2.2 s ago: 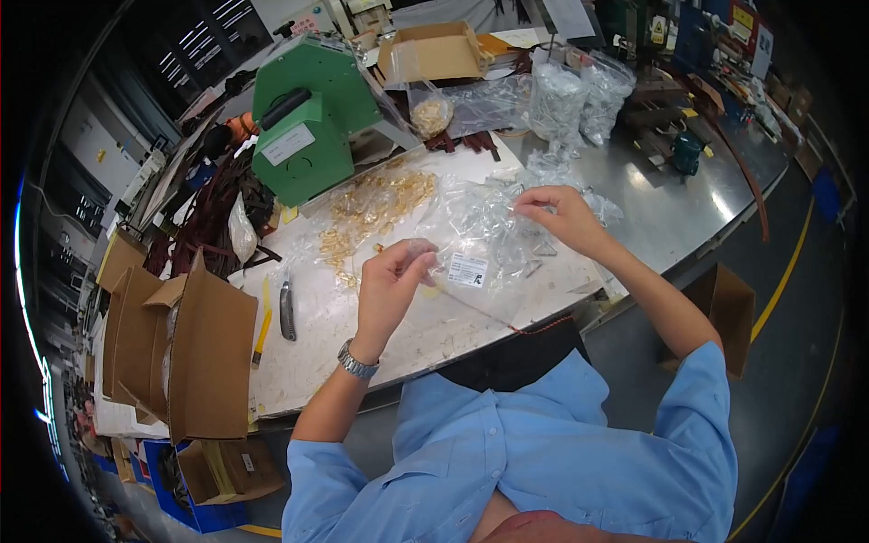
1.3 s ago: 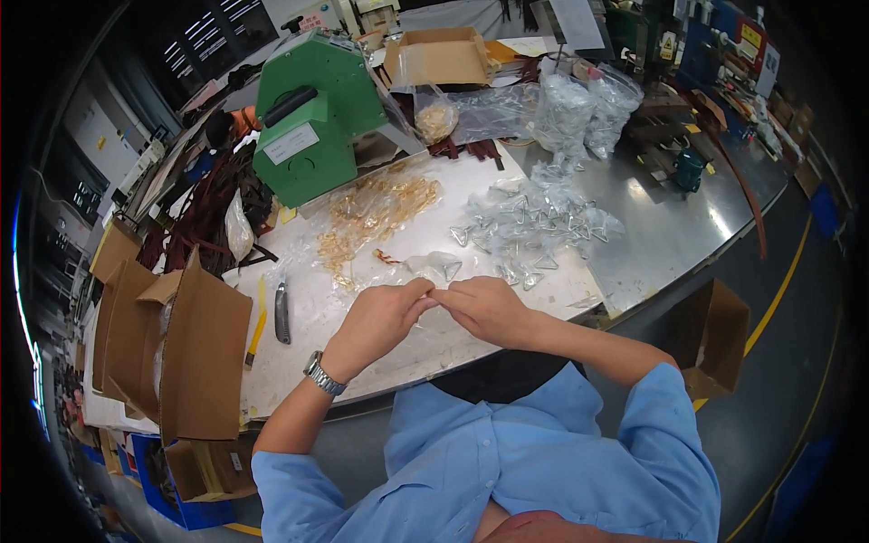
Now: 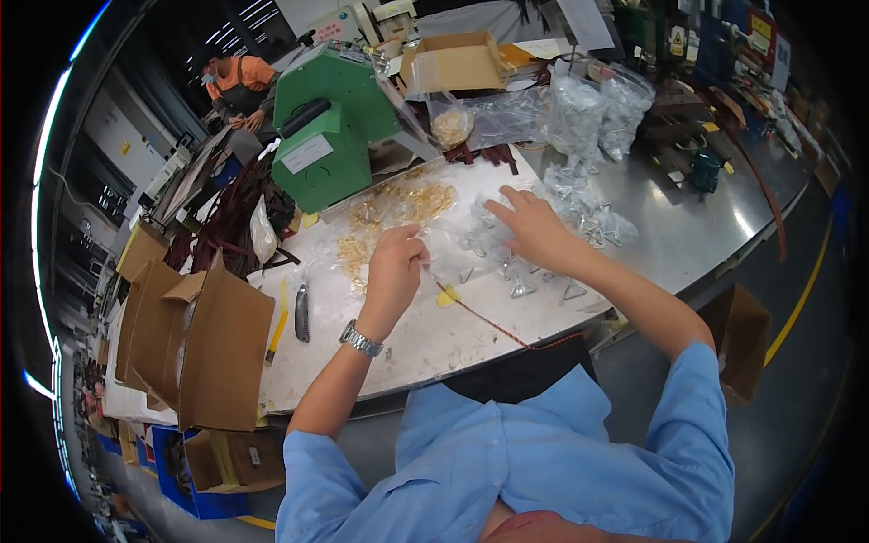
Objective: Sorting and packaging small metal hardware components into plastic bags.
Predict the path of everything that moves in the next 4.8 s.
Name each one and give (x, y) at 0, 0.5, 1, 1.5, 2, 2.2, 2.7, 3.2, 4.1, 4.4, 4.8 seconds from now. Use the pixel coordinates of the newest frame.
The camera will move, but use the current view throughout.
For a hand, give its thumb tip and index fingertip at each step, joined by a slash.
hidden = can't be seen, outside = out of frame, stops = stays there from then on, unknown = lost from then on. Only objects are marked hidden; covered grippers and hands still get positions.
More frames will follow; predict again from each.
clear plastic bag with white label: (441, 258) (428, 266) (431, 268) (440, 264) (414, 289) (404, 290) (414, 269) (409, 234) (415, 260) (430, 254) (431, 261)
handful of wrapped silver triangle rings: (500, 231) (500, 231) (500, 231) (508, 232) (491, 222) (485, 215) (457, 237) (464, 271) hidden hidden hidden
left hand: (410, 257)/(421, 259) (426, 251)/(420, 232) (412, 230)/(412, 226) (416, 259)/(419, 235) (395, 298)/(397, 273) (381, 274)/(380, 265) (411, 229)/(411, 222) (435, 247)/(435, 238) (372, 243)/(378, 229) (395, 247)/(397, 233) (402, 249)/(407, 237)
right hand: (501, 246)/(491, 212) (452, 294)/(433, 276) (446, 325)/(435, 312) (497, 261)/(475, 221) (490, 237)/(470, 219) (497, 209)/(484, 196) (456, 245)/(437, 235) (440, 267)/(435, 265) (535, 302)/(518, 251) (520, 265)/(510, 226) (511, 241)/(504, 222)

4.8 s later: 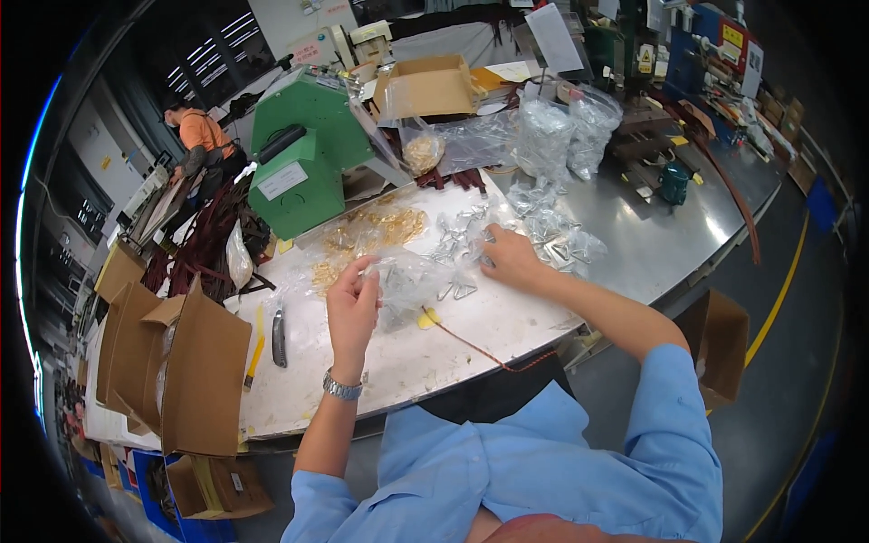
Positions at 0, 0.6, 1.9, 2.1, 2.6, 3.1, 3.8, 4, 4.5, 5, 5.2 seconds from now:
clear plastic bag with white label: (405, 285) (416, 278) (387, 264) (394, 274) (419, 299) (381, 288) (382, 304) (376, 299) stops
handful of wrapped silver triangle rings: (486, 247) (504, 204) (448, 276) (451, 269) hidden hidden hidden hidden hidden hidden hidden
handful of wrapped silver triangle rings: (570, 244) (570, 244) (570, 244) (570, 244) (570, 244) (570, 244) (525, 220) (531, 208) stops
left hand: (376, 274)/(381, 262) (391, 268)/(393, 255) (422, 273)/(418, 243) (429, 287)/(419, 252) (410, 273)/(411, 248) (328, 282)/(334, 270) (346, 316)/(351, 303) (345, 314)/(349, 299) (340, 316)/(339, 302) (344, 320)/(343, 303) (335, 318)/(333, 302)
right hand: (483, 264)/(476, 246) (501, 200)/(499, 189) (423, 269)/(427, 269) (420, 264)/(417, 272) (393, 263)/(390, 267) (429, 265)/(418, 232) (529, 251)/(529, 220) (522, 237)/(525, 198) (519, 235)/(517, 208) (516, 235)/(520, 217) (516, 233)/(523, 221)

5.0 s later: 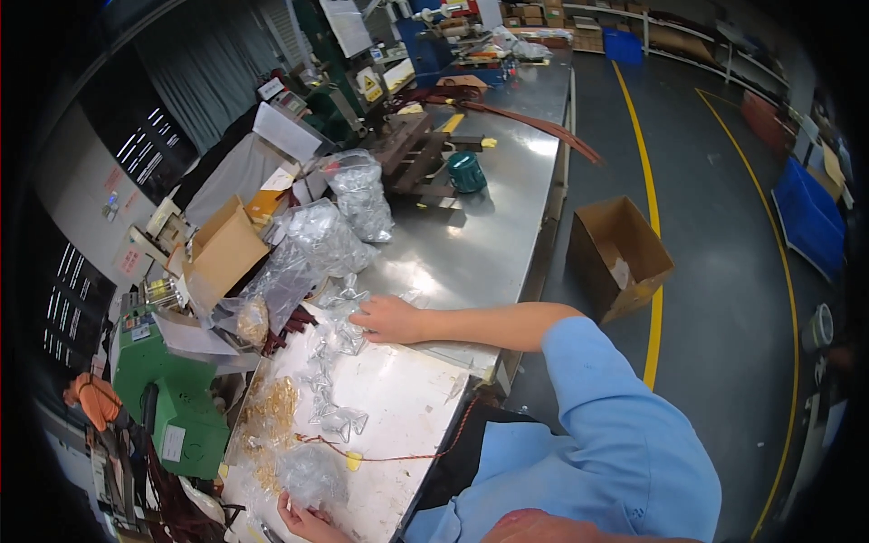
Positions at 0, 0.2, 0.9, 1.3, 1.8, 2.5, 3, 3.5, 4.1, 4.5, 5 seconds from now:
clear plastic bag with white label: (312, 475) (312, 474) (313, 464) (330, 465) (311, 484) (309, 483) (301, 495) (302, 491) (307, 482) (314, 487) (328, 488)
handful of wrapped silver triangle rings: (350, 330) (350, 329) (337, 338) (342, 449) (328, 444) (330, 452) hidden hidden hidden hidden hidden
handful of wrapped silver triangle rings: hidden hidden hidden hidden hidden hidden (320, 430) (329, 414) (337, 408) (293, 461) (316, 458)
left hand: (305, 504)/(293, 492) (297, 508)/(287, 496) (278, 476)/(261, 459) (301, 453)/(285, 432) (346, 469)/(346, 457) (288, 492)/(286, 487) (277, 515)/(273, 510) (286, 526)/(283, 521) (298, 508)/(288, 493) (298, 497)/(293, 495) (288, 472)/(287, 476)
right hand: (367, 339)/(358, 323) (365, 338)/(363, 323) (330, 306)/(332, 311) (314, 454)/(324, 458) (322, 437)/(325, 446) (306, 463)/(315, 453) (362, 460)/(330, 455) (342, 430)/(319, 421) (335, 412)/(325, 411) (290, 470)/(284, 467) (325, 467)/(320, 461)

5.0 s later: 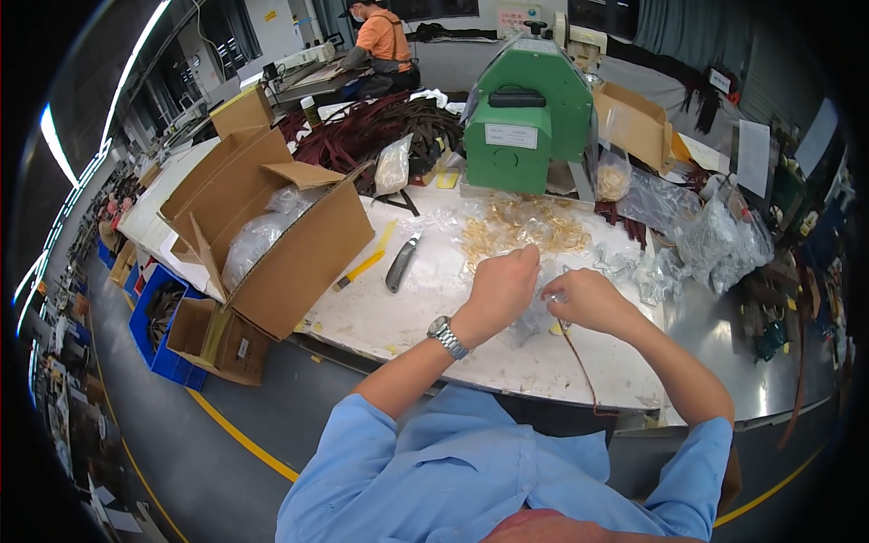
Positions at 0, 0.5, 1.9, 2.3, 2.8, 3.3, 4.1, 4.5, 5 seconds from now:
clear plastic bag with white label: (532, 315) (569, 304) (485, 301) (479, 287) (480, 298) (483, 308) (457, 298) (431, 274) (422, 270)
handful of wrapped silver triangle rings: (554, 293) (581, 286) hidden hidden hidden hidden hidden hidden hidden
open brown cardboard box with a plastic scrap inside: (730, 472) (730, 472) (730, 472) (730, 472) (730, 472) (730, 472) (730, 472) (702, 501) (693, 495)
left hand: (534, 270)/(529, 269) (573, 280)/(565, 277) (445, 307)/(449, 302) (428, 300)/(434, 287) (449, 310)/(451, 300) (447, 315)/(452, 310) (429, 312)/(431, 306) (431, 286)/(426, 269) (420, 291)/(408, 279)
right hand: (554, 307)/(549, 297) (564, 264)/(555, 268) outside/(507, 527) (544, 522)/(498, 485) (538, 499)/(502, 452) (648, 307)/(671, 282) (720, 386)/(727, 377) (672, 502)/(685, 504) (655, 501)/(655, 502)

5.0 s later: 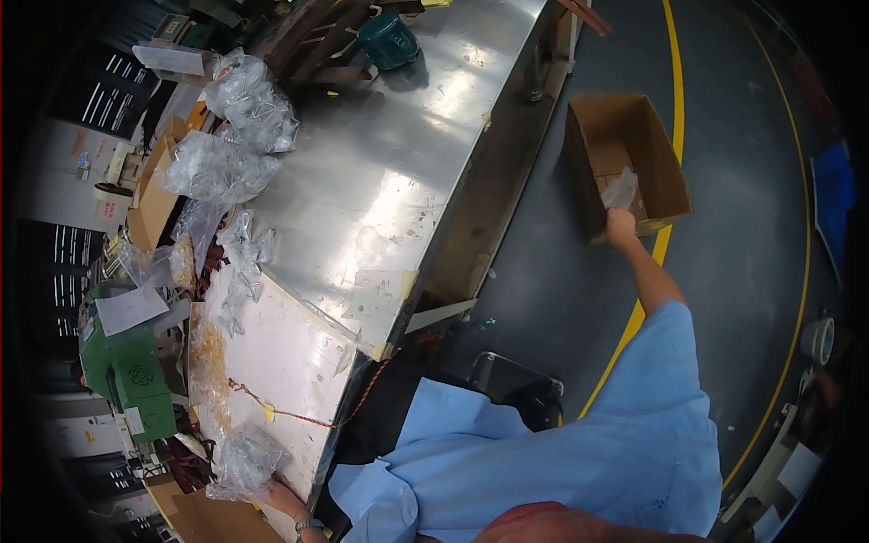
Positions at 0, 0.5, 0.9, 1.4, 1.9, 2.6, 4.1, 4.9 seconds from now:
clear plastic bag with white label: (247, 462) (245, 462) (239, 471) (237, 469) (237, 470) (265, 454) (237, 449) (231, 458)
handful of wrapped silver triangle rings: (248, 251) (248, 251) (248, 251) (248, 251) (248, 251) (248, 251) (240, 241) (226, 401)
open brown cardboard box with a plastic scrap inside: (625, 166) (566, 273) (548, 284) (552, 286) (549, 287) (535, 290) (423, 434) (423, 434)
left hand: (260, 472)/(256, 470) (259, 472)/(255, 472) (267, 476)/(265, 478) (278, 464)/(274, 466) (257, 445)/(252, 446) (265, 476)/(262, 470) (223, 460)/(222, 452) (220, 456)/(208, 449)
right hand: (608, 218)/(609, 218) (488, 322)/(496, 321) (481, 362)/(479, 333) (484, 367)/(483, 336) (484, 368)/(482, 337) (500, 349)/(499, 343) (233, 264)/(232, 250) (223, 419)/(226, 411)

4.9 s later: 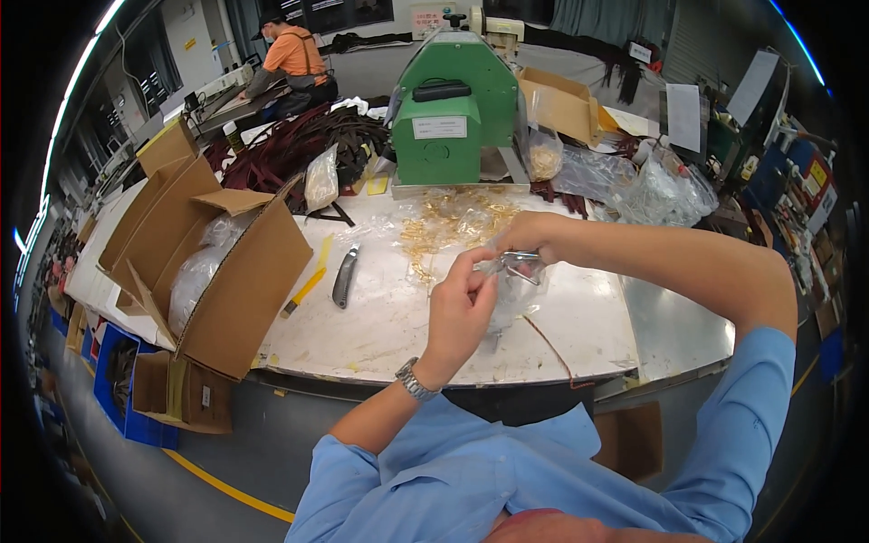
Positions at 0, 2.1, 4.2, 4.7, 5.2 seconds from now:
clear plastic bag with white label: (505, 296) (487, 309) (462, 315) (522, 284) (608, 311)
left hand: (494, 279)/(493, 260) (475, 276)/(478, 262) (412, 273)/(418, 274) (452, 164)/(457, 152) (591, 272)/(600, 241)
right hand: (490, 262)/(497, 263) (509, 278)/(496, 264) (469, 296)/(469, 285) (586, 251)/(575, 244) (618, 287)/(620, 281)

